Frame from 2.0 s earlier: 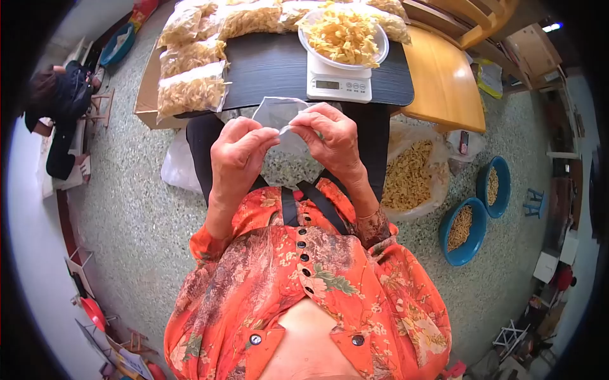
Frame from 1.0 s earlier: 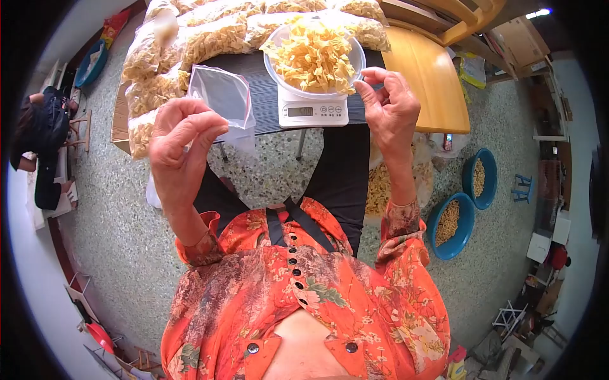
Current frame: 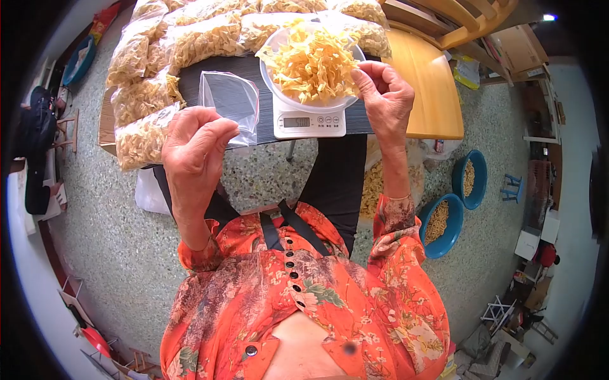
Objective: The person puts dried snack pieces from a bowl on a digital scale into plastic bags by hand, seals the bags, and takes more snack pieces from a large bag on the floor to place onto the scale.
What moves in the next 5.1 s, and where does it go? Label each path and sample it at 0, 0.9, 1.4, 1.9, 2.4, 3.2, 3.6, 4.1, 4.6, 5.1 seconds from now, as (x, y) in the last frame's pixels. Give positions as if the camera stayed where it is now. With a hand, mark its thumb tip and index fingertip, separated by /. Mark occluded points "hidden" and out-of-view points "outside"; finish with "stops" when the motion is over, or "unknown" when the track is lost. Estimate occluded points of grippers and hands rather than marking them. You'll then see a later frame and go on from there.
clear plastic zip bag: (231, 104) (234, 105) (236, 103) (248, 96) (229, 103) (218, 101) (212, 113) (217, 107) (214, 100) (216, 92)
pinch of yellow dried snack pieces: hidden (342, 54) (378, 34) (345, 22) (223, 76) (221, 97) (215, 136) (225, 127) (223, 119) (227, 115)
left hand: (234, 132)/(230, 123) (235, 133)/(236, 125) (233, 125)/(231, 119) (248, 112)/(245, 105) (243, 117)/(236, 109) (226, 121)/(221, 114) (203, 108)/(199, 102) (217, 112)/(213, 100) (213, 114)/(212, 113) (210, 115)/(209, 112)
right hand: (352, 71)/(356, 69) (348, 60)/(349, 49) (383, 43)/(384, 42) (347, 42)/(343, 41) (242, 92)/(258, 78) (232, 85)/(239, 72) (236, 98)/(232, 94) (233, 95)/(227, 79) (238, 98)/(233, 93) (360, 34)/(364, 26)

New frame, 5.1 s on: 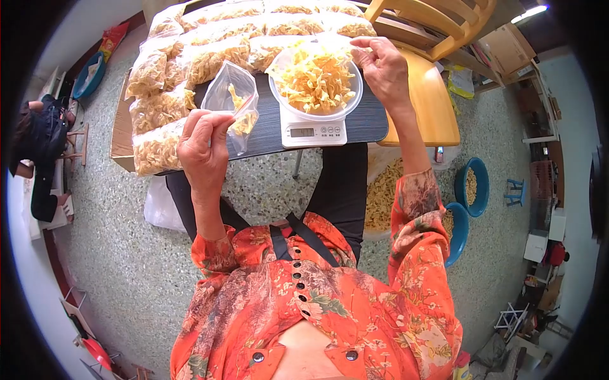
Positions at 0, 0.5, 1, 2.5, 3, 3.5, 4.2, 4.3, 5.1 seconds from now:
clear plastic zip bag: (233, 100) (243, 99) (244, 100) (238, 102) (241, 99) (246, 98) (250, 91) (242, 94) (239, 101)
pinch of yellow dried snack pieces: hidden hidden hidden hidden hidden (320, 59) (263, 67) (255, 81) hidden
left hand: (228, 119)/(227, 116) (241, 122)/(239, 117) (244, 123)/(244, 117) (242, 120)/(239, 113) (246, 119)/(243, 112) (252, 120)/(249, 113) (258, 118)/(256, 112) (257, 120)/(254, 112) (245, 116)/(243, 110)
right hand: (353, 49)/(356, 42) (332, 72)/(330, 58) (316, 67)/(315, 55) (282, 59)/(283, 52) (303, 72)/(312, 59) (325, 54)/(328, 50) (272, 51)/(275, 52) (254, 79)/(263, 75) (324, 89)/(327, 78)

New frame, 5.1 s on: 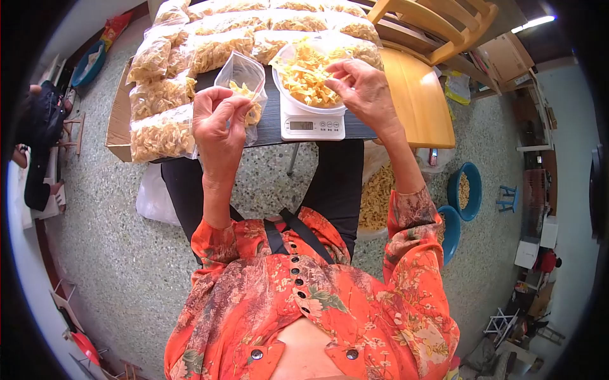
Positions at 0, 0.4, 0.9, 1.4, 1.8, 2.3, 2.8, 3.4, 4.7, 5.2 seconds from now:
clear plastic zip bag: (243, 89) (249, 87) (253, 86) (251, 84) (255, 82) (250, 89) stops
pinch of yellow dried snack pieces: hidden hidden (333, 57) (346, 44) (291, 47) (252, 91) hidden hidden hidden hidden
left hand: (248, 105)/(246, 98) (254, 107)/(253, 101) (259, 107)/(258, 101) (257, 108)/(256, 101) (263, 109)/(261, 102) (258, 110)/(256, 102) (255, 108)/(253, 100) (258, 107)/(257, 101) (258, 112)/(256, 104) (255, 108)/(253, 102)
right hand: (328, 83)/(331, 73) (315, 78)/(319, 72) (341, 56)/(340, 58) (359, 47)/(355, 47) (304, 47)/(304, 50) (278, 70)/(281, 69) (341, 96)/(333, 78) (336, 73)/(339, 71) (266, 75)/(262, 73) (298, 92)/(302, 76)

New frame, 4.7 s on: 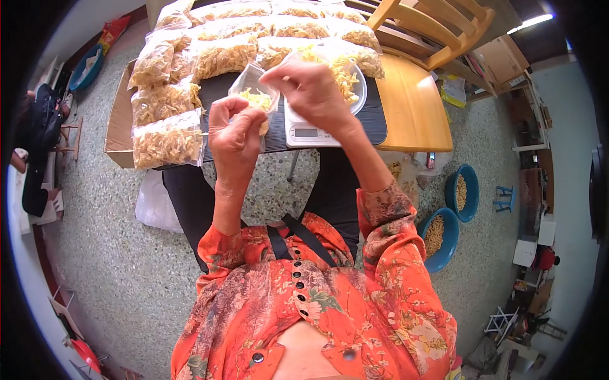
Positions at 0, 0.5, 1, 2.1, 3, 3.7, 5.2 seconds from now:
pinch of yellow dried snack pieces: hidden hidden hidden hidden (310, 60) (315, 52) (263, 93)
left hand: (262, 119)/(260, 111) (259, 115)/(257, 109) (263, 116)/(261, 110) (258, 114)/(255, 106) (265, 115)/(263, 106) (274, 117)/(272, 110) (269, 114)/(267, 107)
right hand: (270, 82)/(266, 80) (300, 100)/(303, 84) (322, 82)/(322, 83) (297, 71)/(304, 64) (312, 69)/(315, 68) (328, 46)/(329, 48) (304, 75)/(310, 69)

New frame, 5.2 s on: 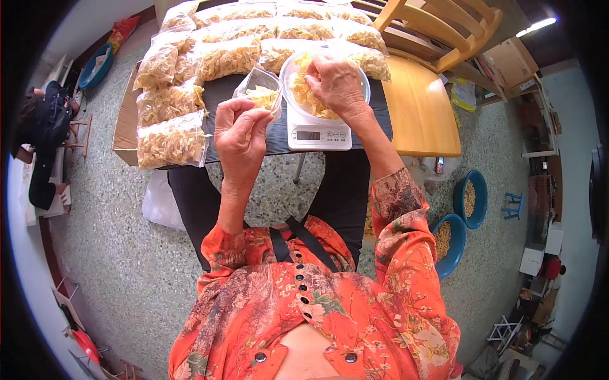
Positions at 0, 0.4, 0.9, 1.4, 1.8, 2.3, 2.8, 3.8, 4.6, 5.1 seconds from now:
clear plastic zip bag: (261, 94) (262, 94) (262, 94) (253, 97) (260, 106) (250, 96) (247, 97) (251, 94) (249, 97) (256, 95)
pinch of yellow dried snack pieces: (304, 68) (315, 65) (302, 58) (252, 96) hidden hidden hidden hidden hidden hidden
left hand: (269, 117)/(266, 110) (269, 117)/(268, 111) (273, 120)/(273, 111) (257, 113)/(253, 107) (231, 98)/(222, 94) (247, 108)/(247, 103) (244, 104)/(245, 100) (257, 106)/(257, 100) (255, 107)/(253, 102) (265, 112)/(262, 104)
right hand: (307, 78)/(313, 71) (324, 65)/(329, 62) (308, 51)/(311, 55) (264, 94)/(263, 92) (261, 84)/(264, 76) (280, 79)/(274, 70) (348, 84)/(346, 78) (339, 83)/(338, 81) (334, 63)/(335, 57) (327, 97)/(330, 86)

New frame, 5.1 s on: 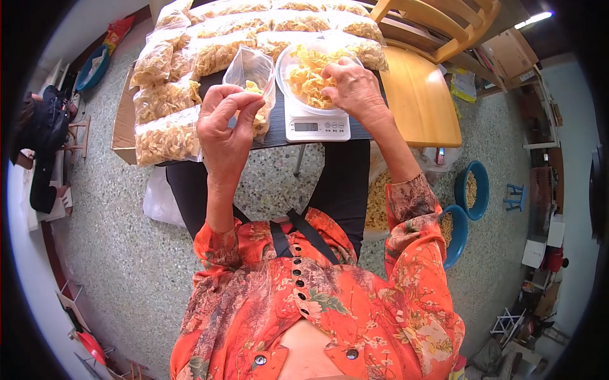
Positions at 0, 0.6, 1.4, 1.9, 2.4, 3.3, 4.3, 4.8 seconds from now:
clear plastic zip bag: (252, 87) (258, 85) (267, 77) (249, 86) (259, 84) (272, 79) (256, 83) (262, 83)
pinch of yellow dried snack pieces: hidden (329, 66) (280, 64) hidden hidden hidden hidden hidden
pinch of yellow dried snack pieces: hidden hidden hidden hidden (313, 77) (343, 44) (256, 82) hidden
left hand: (261, 104)/(258, 96) (267, 103)/(265, 97) (286, 105)/(286, 98) (259, 98)/(256, 92) (271, 101)/(268, 95) (288, 108)/(286, 102) (263, 103)/(260, 96) (272, 107)/(269, 99)
right hand: (325, 88)/(328, 76) (336, 64)/(334, 63) (287, 56)/(289, 49) (331, 54)/(329, 47) (316, 91)/(319, 76) (350, 44)/(351, 43) (329, 43)/(329, 40) (330, 82)/(333, 68)

